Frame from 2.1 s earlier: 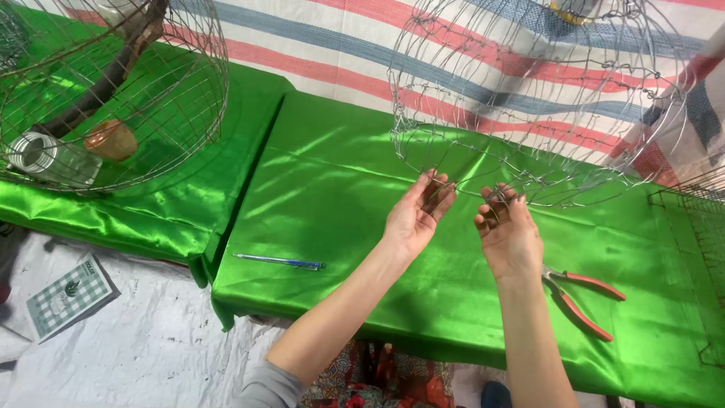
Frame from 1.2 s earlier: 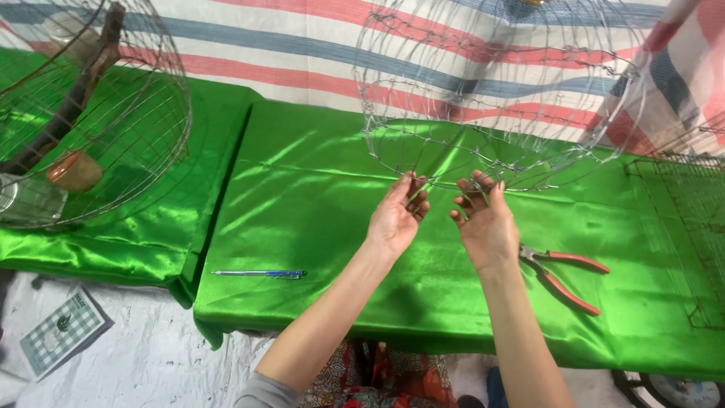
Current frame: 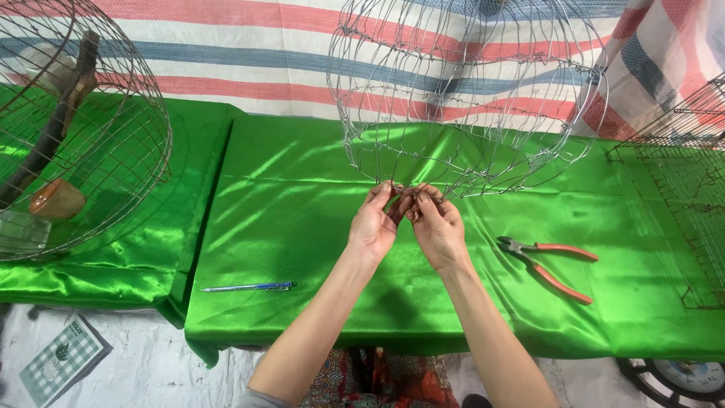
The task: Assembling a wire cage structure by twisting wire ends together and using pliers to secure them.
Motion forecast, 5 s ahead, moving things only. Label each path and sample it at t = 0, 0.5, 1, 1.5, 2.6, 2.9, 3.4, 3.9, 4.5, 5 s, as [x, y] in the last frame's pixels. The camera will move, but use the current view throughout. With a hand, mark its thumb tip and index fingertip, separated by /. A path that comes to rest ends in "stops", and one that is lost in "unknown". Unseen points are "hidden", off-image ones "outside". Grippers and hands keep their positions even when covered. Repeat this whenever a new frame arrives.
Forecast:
left hand: [389, 186]/[387, 185] [389, 189]/[386, 190] [387, 182]/[387, 183] [385, 182]/[385, 180] [389, 186]/[388, 186] [392, 188]/[393, 186] [408, 188]/[406, 183] [386, 189]/[380, 181] [373, 179]/[377, 177] [377, 181]/[379, 179]

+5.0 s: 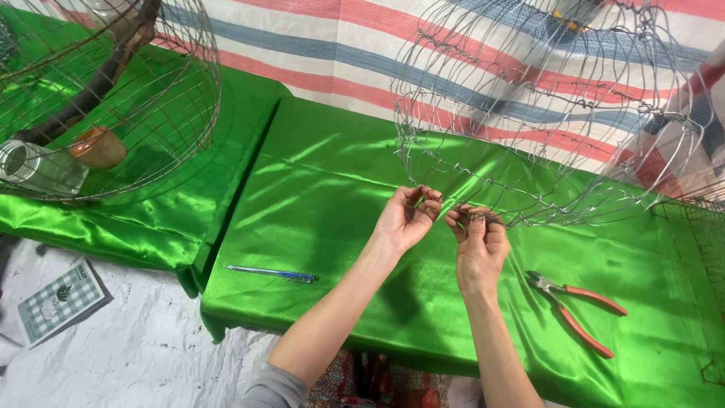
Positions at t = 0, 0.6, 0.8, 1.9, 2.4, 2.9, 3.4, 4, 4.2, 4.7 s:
silver wire cage: [544, 110] [542, 108] [530, 103] [538, 107] [543, 105] [523, 101] [527, 104] [542, 108] [543, 108] [537, 103]
left hand: [419, 190]/[421, 189] [428, 192]/[432, 186] [417, 184]/[426, 176] [428, 194]/[432, 183] [414, 176]/[424, 169] [430, 177]/[435, 170] [427, 178]/[432, 175] [426, 177]/[432, 175] [416, 174]/[427, 169] [426, 176]/[429, 164]
right hand: [479, 215]/[473, 212] [493, 214]/[490, 210] [497, 214]/[496, 210] [499, 222]/[498, 217] [518, 217]/[517, 211] [522, 217]/[526, 210] [516, 218]/[516, 212] [518, 223]/[517, 215] stops

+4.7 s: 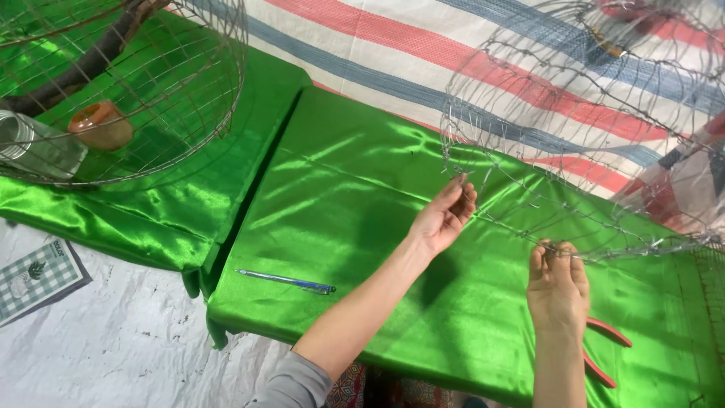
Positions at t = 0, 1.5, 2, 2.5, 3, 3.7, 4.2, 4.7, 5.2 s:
silver wire cage: [595, 131] [603, 149] [603, 151] [603, 152] [600, 151] [603, 154] [601, 154] stops
left hand: [461, 191]/[465, 178] [446, 199]/[460, 205] [469, 187]/[461, 208] [475, 191]/[463, 208] [480, 195]/[471, 212] [459, 183]/[470, 209] [450, 205]/[455, 204] stops
right hand: [560, 252]/[559, 247] [540, 265]/[539, 258] [533, 266]/[533, 260] [531, 264]/[531, 259] [534, 264]/[534, 258] stops

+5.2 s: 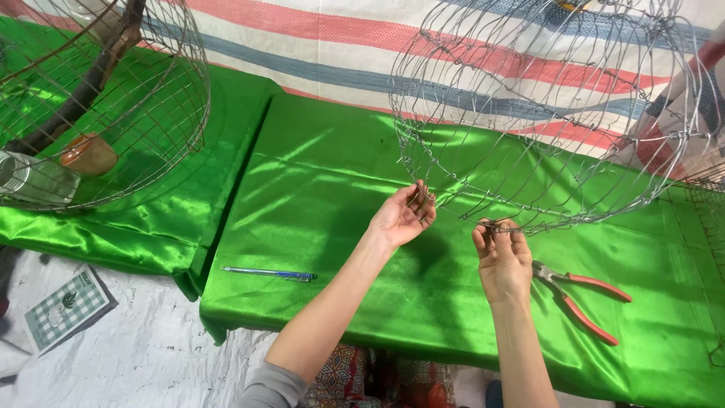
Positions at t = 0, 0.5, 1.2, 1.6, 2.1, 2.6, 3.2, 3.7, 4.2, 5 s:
silver wire cage: [544, 111] [549, 112] [549, 104] [551, 100] [562, 96] [562, 97] [557, 95] [558, 97] [554, 98] [562, 89]
red-handled pliers: [573, 291] [573, 291] [573, 291] [573, 291] [573, 291] [573, 291] [575, 287] [571, 287] [560, 282] [522, 217]
left hand: [414, 189]/[418, 184] [416, 181]/[419, 175] [416, 176]/[422, 170] [476, 221]/[486, 200] [499, 195]/[498, 186] [501, 193]/[498, 185] [493, 196]/[493, 186] stops
right hand: [504, 228]/[504, 223] [508, 221]/[505, 212] [513, 211]/[507, 202] [511, 206]/[504, 198] [517, 195]/[510, 186] [519, 197]/[512, 185] [576, 303]/[588, 279] [573, 313]/[589, 278] [584, 308]/[585, 283] [512, 234]/[534, 194]

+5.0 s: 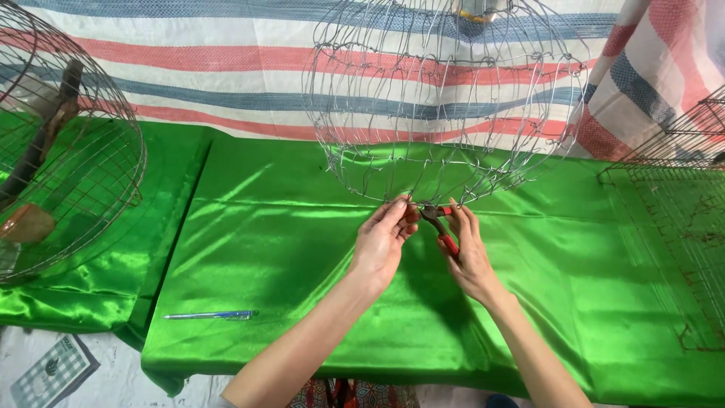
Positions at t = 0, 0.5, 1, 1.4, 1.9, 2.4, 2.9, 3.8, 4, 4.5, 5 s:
left hand: [404, 204]/[405, 197] [401, 204]/[403, 197] [398, 205]/[401, 198] [397, 209]/[401, 203] [389, 208]/[392, 202] [389, 212]/[392, 206] [388, 215]/[391, 209] stops
right hand: [438, 242]/[451, 200] [437, 234]/[442, 187] [435, 239]/[439, 185] [440, 235]/[432, 189] [439, 248]/[437, 194] [431, 252]/[433, 200] [440, 261]/[442, 209] [435, 254]/[437, 206] [441, 255]/[441, 208] [446, 257]/[436, 202] [450, 254]/[435, 204]

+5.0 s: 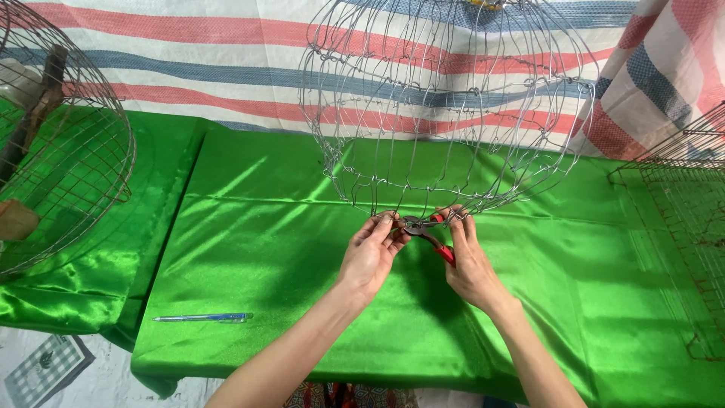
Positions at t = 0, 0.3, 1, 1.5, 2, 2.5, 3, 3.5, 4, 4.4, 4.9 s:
right hand: [453, 260]/[439, 208] [453, 260]/[439, 209] [454, 246]/[437, 202] [457, 248]/[436, 204] [458, 264]/[441, 207] [463, 258]/[441, 207] stops

